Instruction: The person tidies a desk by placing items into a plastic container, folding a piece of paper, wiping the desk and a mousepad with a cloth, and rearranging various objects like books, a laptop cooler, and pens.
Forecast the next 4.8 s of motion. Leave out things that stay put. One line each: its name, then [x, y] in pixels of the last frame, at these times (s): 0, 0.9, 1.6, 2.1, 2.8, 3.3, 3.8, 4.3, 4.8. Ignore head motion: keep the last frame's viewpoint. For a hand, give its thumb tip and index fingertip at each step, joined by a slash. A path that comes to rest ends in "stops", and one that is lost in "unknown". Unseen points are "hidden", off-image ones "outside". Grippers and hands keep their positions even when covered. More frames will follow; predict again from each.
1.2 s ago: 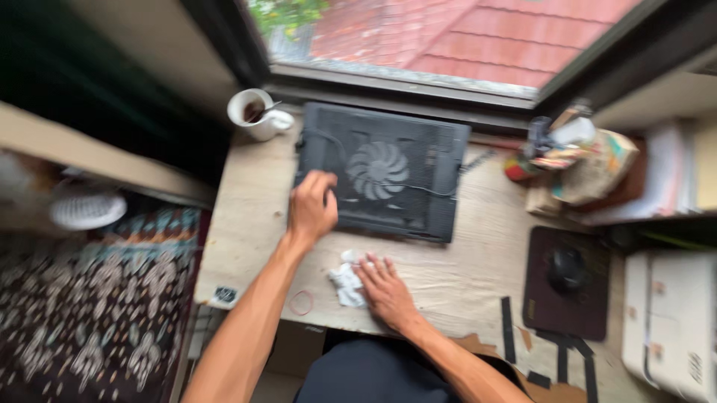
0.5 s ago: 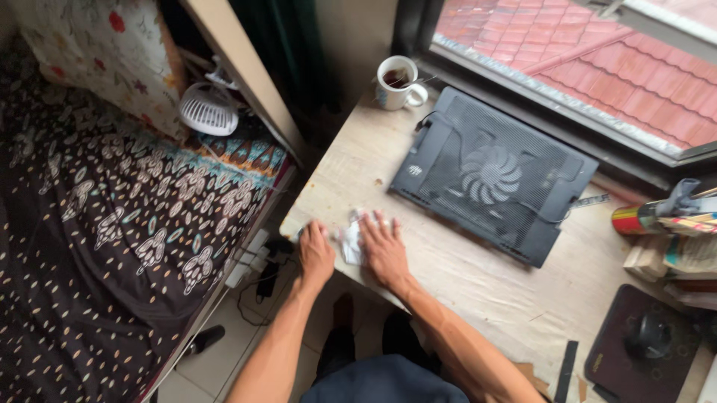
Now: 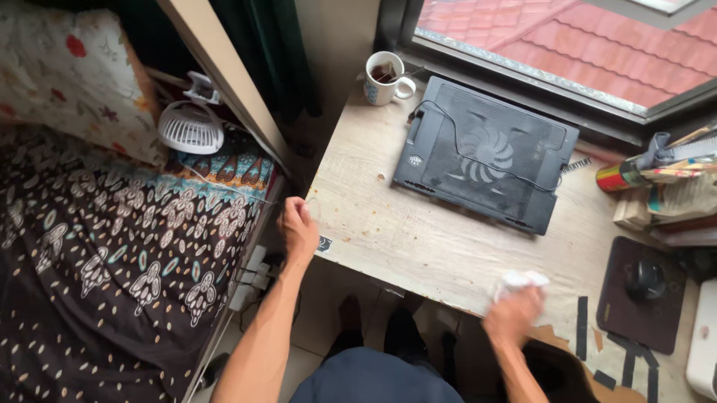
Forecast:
crumpled white tissue: [520, 283] [379, 261] [592, 186] [525, 292] [467, 289] [582, 338] [711, 368] [661, 384] [603, 312]
red rubber band: [311, 208] [327, 203] [429, 212] [432, 212] [457, 263] hidden hidden hidden hidden
left hand: [307, 210]/[305, 205] [325, 202]/[322, 198] [416, 206]/[415, 203] [419, 208]/[417, 205] [453, 255]/[458, 252] [625, 329]/[634, 326] [603, 289]/[619, 297] [602, 304]/[613, 309] [605, 305]/[601, 313]
right hand: [496, 291]/[511, 281] [386, 274]/[387, 248] [601, 199]/[597, 186] [540, 308]/[536, 294] [469, 305]/[478, 283] [599, 332]/[601, 324] outside [657, 393]/[674, 390] [609, 312]/[610, 301]

